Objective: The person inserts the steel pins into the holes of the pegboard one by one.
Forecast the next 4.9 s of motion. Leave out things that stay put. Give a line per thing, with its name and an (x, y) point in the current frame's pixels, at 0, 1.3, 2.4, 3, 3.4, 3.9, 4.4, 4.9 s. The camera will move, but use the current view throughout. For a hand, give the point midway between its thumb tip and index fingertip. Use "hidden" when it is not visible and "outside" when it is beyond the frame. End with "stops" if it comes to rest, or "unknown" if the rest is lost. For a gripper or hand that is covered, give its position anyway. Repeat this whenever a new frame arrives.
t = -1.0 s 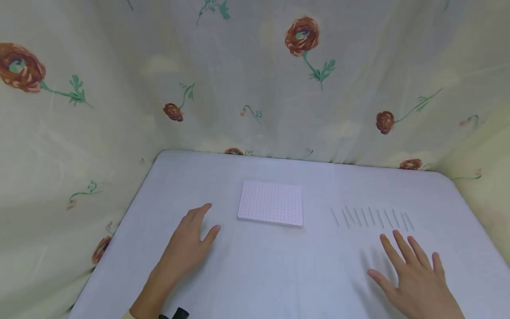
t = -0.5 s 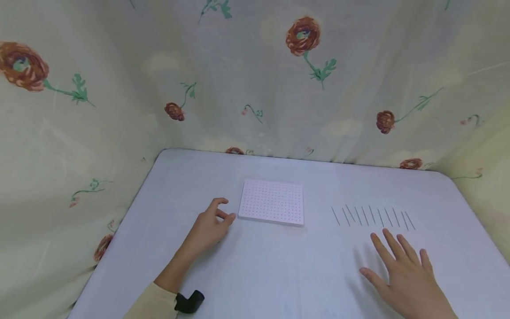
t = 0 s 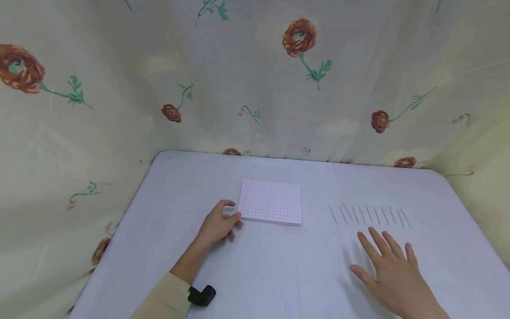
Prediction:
right hand: (353, 244) (371, 227) (415, 224) (414, 225) stops

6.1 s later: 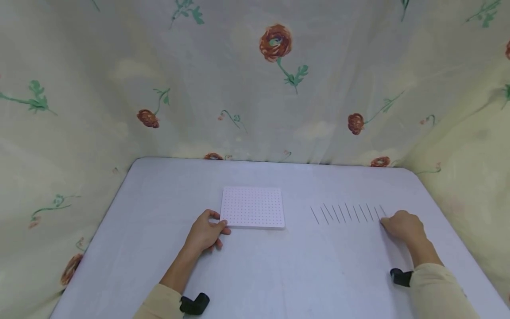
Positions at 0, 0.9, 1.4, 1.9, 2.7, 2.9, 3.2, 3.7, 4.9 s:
thin steel pin: (383, 211) (396, 211) (387, 201) (371, 198) (316, 186) (301, 186) (279, 186) (253, 193) (245, 197)
right hand: (388, 218) (397, 212) (389, 201) (379, 190) (324, 175) (308, 176) (285, 177) (260, 184) (252, 189)

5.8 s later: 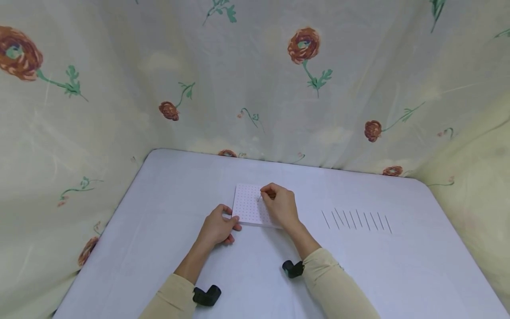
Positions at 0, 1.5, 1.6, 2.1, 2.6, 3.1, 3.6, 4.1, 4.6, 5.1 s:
right hand: (267, 190) (321, 190) (332, 191) (373, 206) (397, 228) (392, 231) stops

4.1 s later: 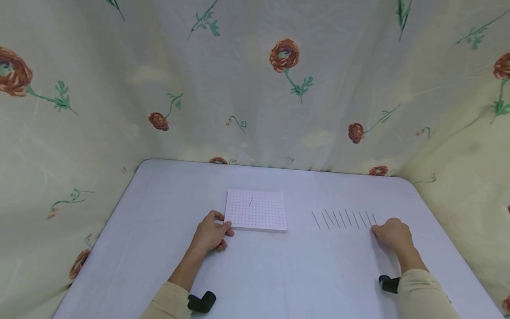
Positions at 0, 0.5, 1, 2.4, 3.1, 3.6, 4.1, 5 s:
thin steel pin: (375, 219) (373, 219) (375, 219) (362, 206) (345, 201) (314, 195) (274, 199) (258, 202)
right hand: (379, 225) (379, 225) (377, 227) (368, 204) (352, 195) (321, 186) (283, 190) (266, 195)

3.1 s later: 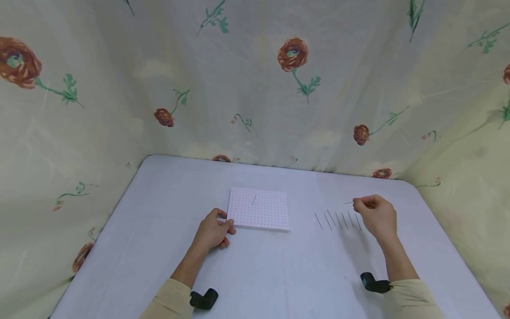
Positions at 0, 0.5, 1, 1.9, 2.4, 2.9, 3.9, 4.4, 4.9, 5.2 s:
thin steel pin: (348, 203) (317, 196) (277, 198) (261, 201) stops
right hand: (355, 197) (325, 187) (286, 190) (269, 194) (267, 195) (263, 195) (315, 193) (356, 205) (381, 221) (379, 225)

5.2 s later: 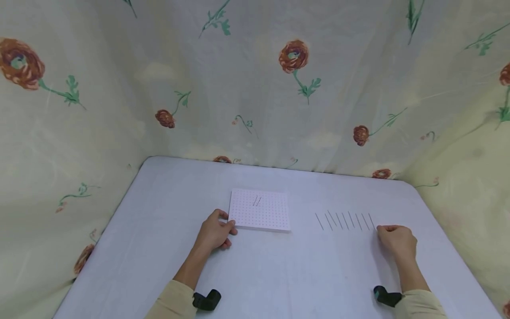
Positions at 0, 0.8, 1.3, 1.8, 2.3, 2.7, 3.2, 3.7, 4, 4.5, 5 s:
thin steel pin: (371, 221) (371, 221) (370, 219) (369, 219) (372, 218) (375, 220) (376, 220) (376, 218) (373, 218) (365, 216) (339, 205)
right hand: (379, 225) (376, 227) (376, 224) (374, 224) (374, 224) (374, 226) (378, 225) (382, 220) (379, 217) (371, 207) (345, 193)

